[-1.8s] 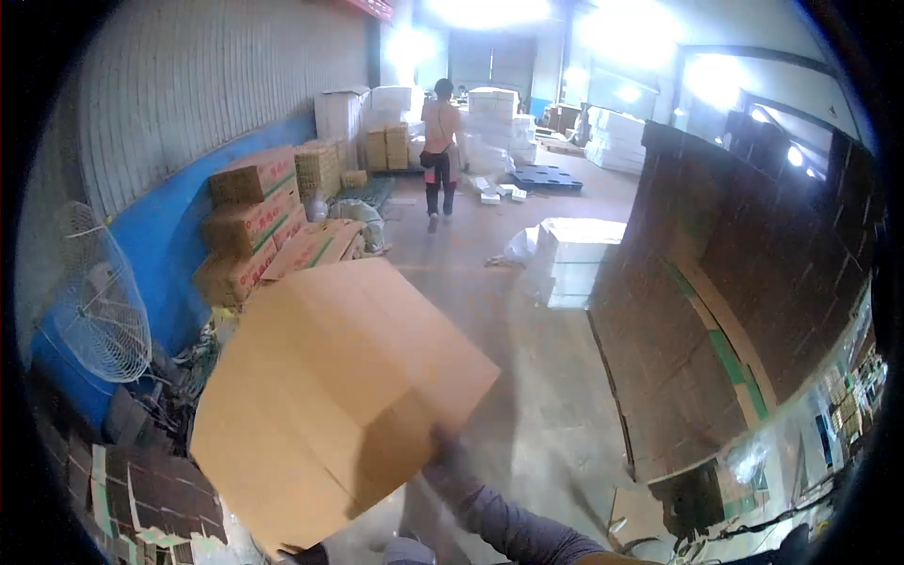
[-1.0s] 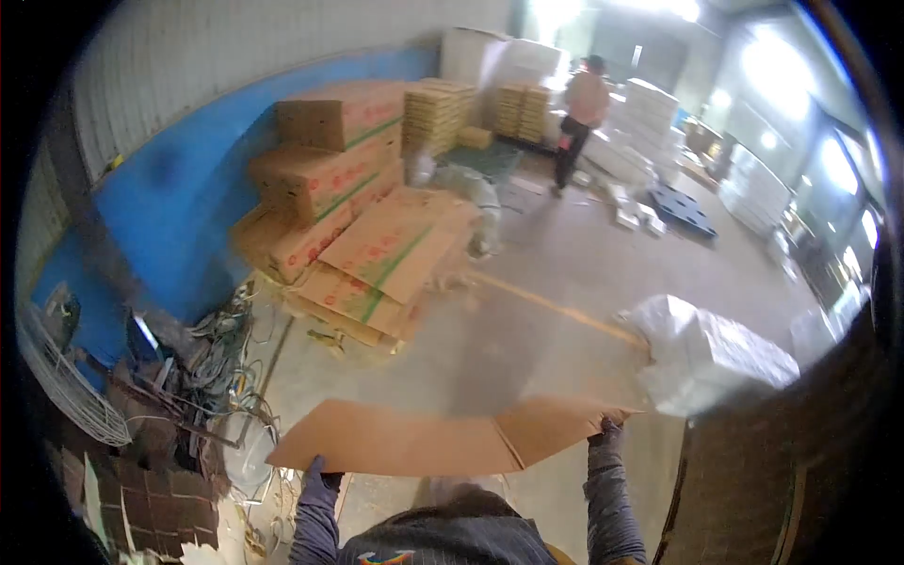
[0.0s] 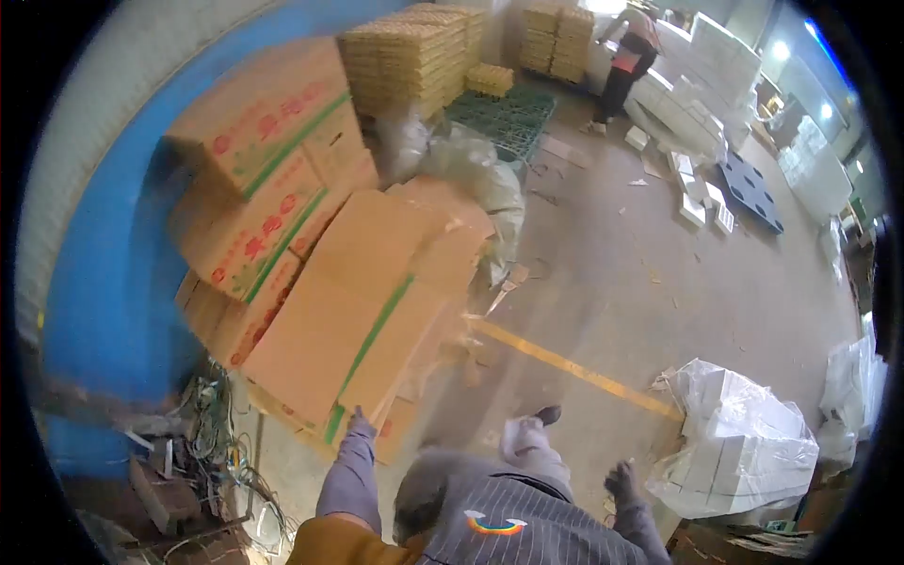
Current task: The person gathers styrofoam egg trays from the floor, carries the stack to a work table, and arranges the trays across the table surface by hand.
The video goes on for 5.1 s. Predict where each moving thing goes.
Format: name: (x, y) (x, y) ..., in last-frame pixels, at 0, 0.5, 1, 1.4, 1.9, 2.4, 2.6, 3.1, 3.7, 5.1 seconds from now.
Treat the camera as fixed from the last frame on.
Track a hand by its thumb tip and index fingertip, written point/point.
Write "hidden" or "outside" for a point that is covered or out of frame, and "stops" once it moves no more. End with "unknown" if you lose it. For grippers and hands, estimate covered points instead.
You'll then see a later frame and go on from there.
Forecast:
brown cardboard sheet: (346, 304) (324, 276) stops
white styrofoam egg tray: hidden (690, 185) (690, 185) (690, 185) (690, 185) (690, 185) (689, 184) (692, 162) (710, 190) hidden
white styrofoam egg tray: (725, 219) (725, 219) (725, 219) (725, 219) (725, 219) (725, 219) (725, 219) (725, 219) (726, 203) (708, 192)
white styrofoam egg tray: hidden (682, 164) (682, 164) (682, 164) (682, 164) (682, 164) (682, 164) (682, 164) (682, 164) (711, 201)
left hand: (368, 409)/(362, 410) (556, 298)/(545, 305) (688, 207)/(680, 208) (714, 198)/(706, 200) (707, 180)/(698, 180) (691, 188)/(681, 184) (691, 188)/(685, 188) (690, 167)/(683, 162) (708, 177)/(698, 176) (722, 197)/(715, 191)
right hand: (618, 462)/(617, 460) (705, 317)/(704, 315) (741, 347)/(739, 353) (763, 298)/(762, 301) (740, 195)/(741, 198) (705, 195)/(707, 189) (709, 201)/(709, 193) (710, 211)/(707, 204) (728, 207)/(728, 201) (710, 195)/(715, 189)

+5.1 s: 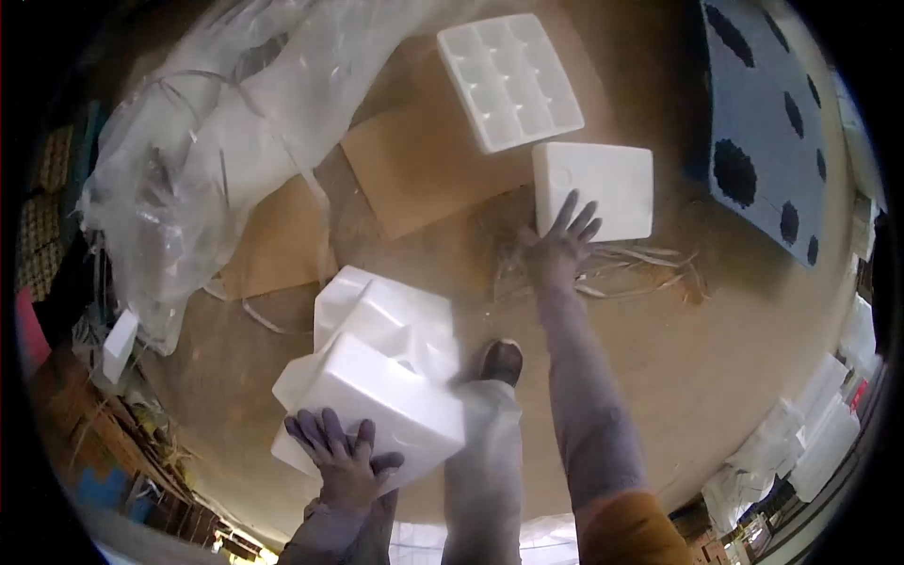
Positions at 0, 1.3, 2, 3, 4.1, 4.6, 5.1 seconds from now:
white styrofoam egg tray: hidden hidden (314, 296) hidden hidden outside outside
white styrofoam egg tray: (346, 294) (346, 294) (325, 329) hidden hidden hidden outside
white styrofoam egg tray: (403, 332) hidden (327, 385) hidden hidden outside outside
white styrofoam egg tray: (374, 410) hidden (346, 429) hidden hidden hidden hidden
white styrofoam egg tray: (595, 191) hidden (333, 455) outside outside outside outside
white styrofoam egg tray: (510, 81) (265, 505) (256, 488) hidden hidden hidden hidden
left hand: (398, 458)/(366, 422) outside/(304, 551) (275, 548)/(214, 504) unknown
right hand: (526, 230)/(578, 196) (467, 528)/(446, 511) (433, 292)/(427, 298) outside outside outside outside

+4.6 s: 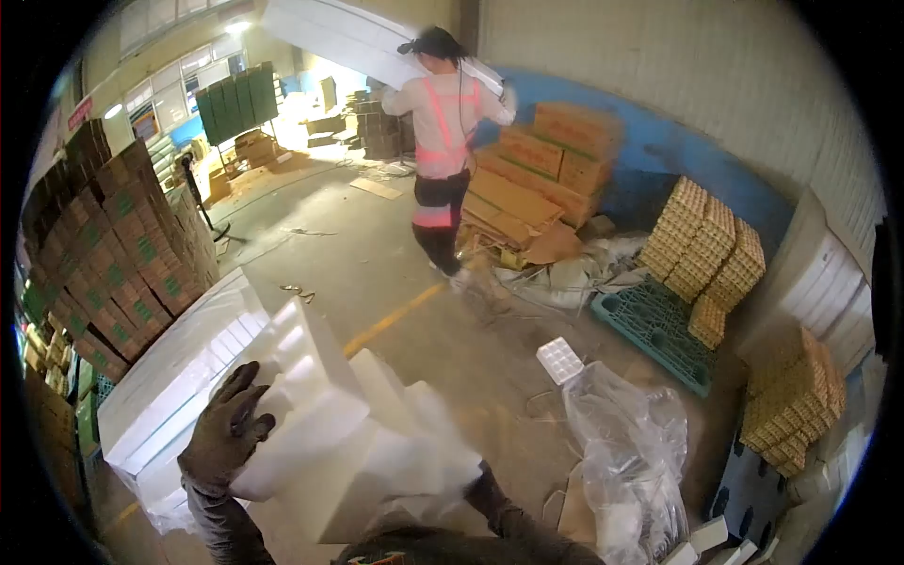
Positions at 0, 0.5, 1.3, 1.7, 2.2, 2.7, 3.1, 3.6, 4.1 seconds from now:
white styrofoam egg tray: (452, 445) (387, 292) (326, 187) hidden hidden hidden hidden hidden hidden
white styrofoam egg tray: (431, 431) (358, 260) (311, 169) hidden hidden hidden hidden hidden hidden
white styrofoam egg tray: (386, 410) (333, 264) (289, 183) hidden hidden hidden hidden hidden hidden
white styrofoam egg tray: (353, 473) (306, 299) (286, 196) hidden hidden hidden hidden hidden hidden
white styrofoam egg tray: (294, 403) (275, 255) (259, 181) (264, 150) (255, 125) (248, 128) (253, 121) (231, 125) (219, 129)
left hand: (268, 425)/(261, 387) (247, 258)/(250, 238) (257, 177)/(250, 171) (261, 141)/(257, 138) (250, 125)/(250, 118) (244, 117)/(243, 115) (248, 114)/(248, 113) (230, 117)/(229, 116) (218, 122)/(217, 122)
right hand: (477, 457)/(457, 454) (422, 324)/(404, 327) (349, 214)/(341, 222) (327, 169)/(322, 176) (298, 144)/(296, 147) (281, 146)/(277, 149) (268, 139)/(265, 142) (250, 136)/(247, 139) (234, 135)/(232, 138)

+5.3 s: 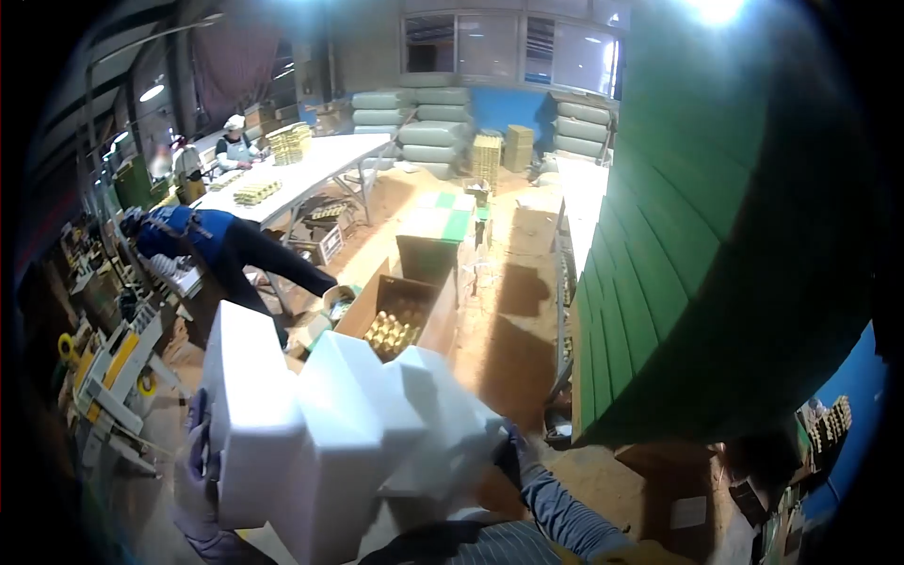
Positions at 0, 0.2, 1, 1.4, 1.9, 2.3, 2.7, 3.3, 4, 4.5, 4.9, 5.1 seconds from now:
white styrofoam egg tray: (473, 428) (458, 323) (556, 206) (591, 220) (628, 267) (627, 252) (632, 241) (645, 205) (655, 212) (664, 289) (657, 277) (657, 277)
white styrofoam egg tray: (438, 417) (428, 315) (546, 203) (586, 213) (621, 268) (613, 216) (622, 242) (621, 263) (608, 286) stops
white styrofoam egg tray: (407, 424) (398, 310) (532, 183) (572, 184) (615, 235) (616, 194) (616, 194) (616, 194) (616, 194) (612, 217) (626, 207) (666, 229)
white styrofoam egg tray: (367, 395) (369, 293) (518, 171) (565, 176) (614, 236) (632, 200) stops
white styrofoam egg tray: (322, 459) (313, 358) (469, 191) (526, 174) (598, 219) (590, 200) stops
white styrofoam egg tray: (251, 412) (235, 335) (445, 162) (523, 156) (588, 226) (596, 220) (604, 214) stops
left hand: (224, 450)/(214, 410) (237, 333)/(233, 309) (451, 140)/(455, 136) (525, 139)/(530, 139) (591, 210)/(594, 215) (595, 208)/(610, 204) (594, 240)/(610, 241) (585, 259)/(597, 259) (579, 282)/(587, 289) (583, 233)/(592, 238) (606, 208)/(608, 209) (618, 209)/(632, 198)
right hand: (508, 422)/(492, 425) (490, 339)/(476, 346) (571, 255)/(559, 253) (590, 253)/(586, 252) (615, 250)/(615, 264) (603, 253)/(606, 262) (608, 244)/(618, 253) (622, 205)/(631, 219) (626, 218)/(634, 222) (638, 280)/(648, 289) (595, 235)/(600, 229) (640, 245)/(645, 238)

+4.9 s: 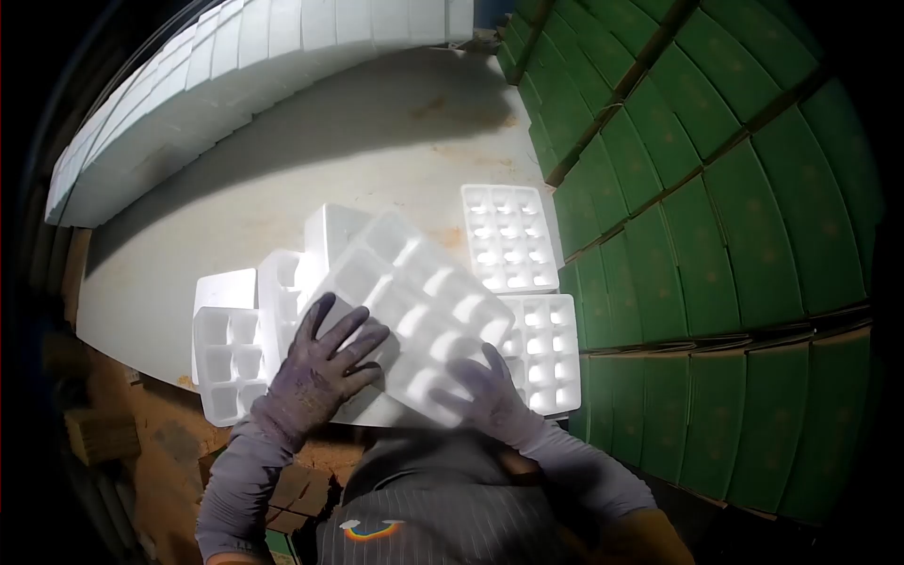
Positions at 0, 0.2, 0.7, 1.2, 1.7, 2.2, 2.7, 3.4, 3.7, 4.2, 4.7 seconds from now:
white styrofoam egg tray: (410, 314) (463, 176) (529, 184) (539, 228) stops
white styrofoam egg tray: (336, 230) (336, 230) (336, 230) (352, 274) (426, 367) (436, 365) (433, 366) (433, 366) (433, 366) (433, 366) hidden
white styrofoam egg tray: (282, 294) (282, 294) (282, 294) (282, 294) (300, 281) (438, 233) (430, 237) (430, 237) (430, 237) (430, 237) hidden
white styrofoam egg tray: (230, 364) (230, 364) (230, 364) (230, 364) (230, 364) (230, 364) (252, 354) (336, 238) stops
white styrofoam egg tray: (225, 291) (225, 291) (225, 291) (225, 291) (225, 291) (225, 291) (225, 291) (188, 303) (192, 333) (290, 356) (112, 331)
left hand: (360, 372)/(367, 364) (351, 322)/(329, 262) (503, 316)/(495, 274) (333, 400)/(305, 347) (274, 362)/(278, 332) (413, 298)/(427, 279) (214, 367)/(191, 337) (209, 355)/(186, 321) (180, 368)/(190, 344) (188, 378)/(182, 352) (93, 322)/(83, 313)
right hand: (455, 403)/(433, 389) (484, 275)/(471, 255) (504, 235)/(503, 218) (372, 363)/(347, 318) (473, 439)/(495, 407) (391, 425)/(415, 395) (296, 415)/(273, 372) (243, 304)/(273, 259) (197, 400)/(189, 356) (314, 430)/(305, 398) (119, 325)/(109, 296)

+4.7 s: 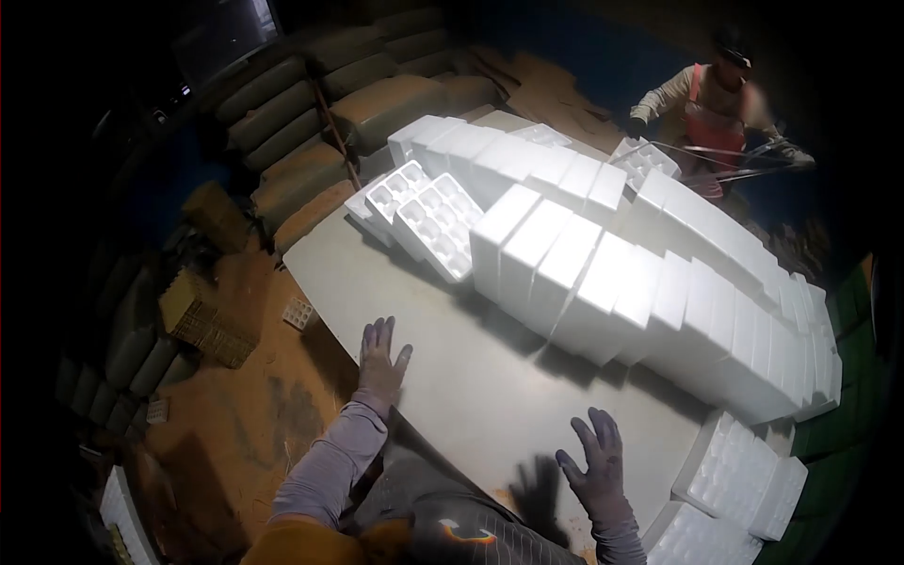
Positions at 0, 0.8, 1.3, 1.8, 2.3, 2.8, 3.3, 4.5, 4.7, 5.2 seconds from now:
white styrofoam egg tray: (393, 195) (343, 227) (319, 239) (303, 228) stops
white styrofoam egg tray: (438, 225) (438, 225) (341, 283) (317, 256) (341, 258) (334, 250) stops
white styrofoam egg tray: (501, 233) (411, 274) (440, 321) (440, 321) (385, 302) (367, 310) stops
white styrofoam egg tray: (412, 140) (412, 140) (412, 140) (412, 140) (412, 140) (404, 134) (353, 177) stops
white styrofoam egg tray: hidden (432, 154) (432, 154) (432, 154) (432, 154) (436, 148) (405, 183) (390, 207) stops
white styrofoam egg tray: hidden (448, 159) (448, 159) (448, 159) (448, 159) (448, 159) (448, 159) (413, 139) (388, 122) (398, 149)
white styrofoam egg tray: hidden (478, 165) (478, 165) (478, 165) (478, 165) (478, 165) (478, 165) (431, 129) (425, 117) (411, 136)
left hand: (411, 349)/(394, 319) (312, 266)/(318, 261) (284, 248)/(289, 250) (274, 235)/(284, 231) (319, 269)/(333, 255) (390, 158)/(403, 135) (342, 217)/(343, 207) (387, 139)/(399, 127) (374, 148)/(383, 127) (381, 180)/(391, 168)
right hand: (559, 459)/(576, 422) (364, 286)/(388, 245) (324, 298)/(348, 270) (324, 273)/(333, 247) (349, 301)/(379, 298) (412, 134)/(436, 125) (379, 203)/(375, 194) (421, 146)/(439, 129) (428, 141)/(427, 129) (430, 163)/(442, 145)

